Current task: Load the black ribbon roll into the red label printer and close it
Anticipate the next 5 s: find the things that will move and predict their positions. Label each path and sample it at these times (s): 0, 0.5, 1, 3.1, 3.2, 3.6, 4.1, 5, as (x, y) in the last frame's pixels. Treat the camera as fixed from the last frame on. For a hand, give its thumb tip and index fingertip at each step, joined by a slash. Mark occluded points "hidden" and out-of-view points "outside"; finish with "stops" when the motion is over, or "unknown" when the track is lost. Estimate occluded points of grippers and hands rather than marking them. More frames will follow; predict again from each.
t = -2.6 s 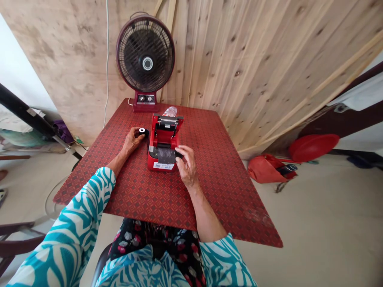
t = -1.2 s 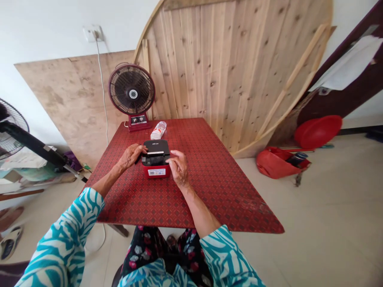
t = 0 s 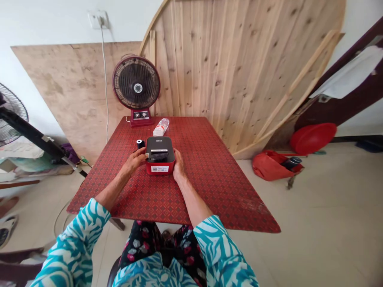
black ribbon roll with loose tail: hidden hidden (159, 155) (160, 148) (153, 151) (129, 165) (130, 170) (131, 149)
left hand: (149, 156)/(150, 148) (148, 156)/(148, 150) (147, 157)/(149, 150) (158, 147)/(158, 141) unknown
right hand: (176, 151)/(172, 148) (176, 153)/(172, 151) (175, 154)/(172, 151) (242, 227)/(234, 217) (243, 229)/(234, 219) (231, 232)/(222, 221) (239, 248)/(231, 235) (237, 233)/(226, 222)

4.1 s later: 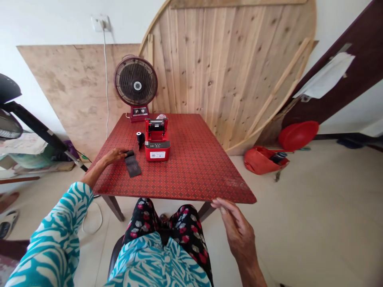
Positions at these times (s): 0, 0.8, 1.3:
black ribbon roll with loose tail: (130, 157) (132, 138) (132, 138)
left hand: (126, 155)/(129, 152) (127, 136)/(130, 131) (159, 186)/(174, 178)
right hand: (221, 209)/(215, 201) (220, 197)/(212, 192) (216, 204)/(207, 197)

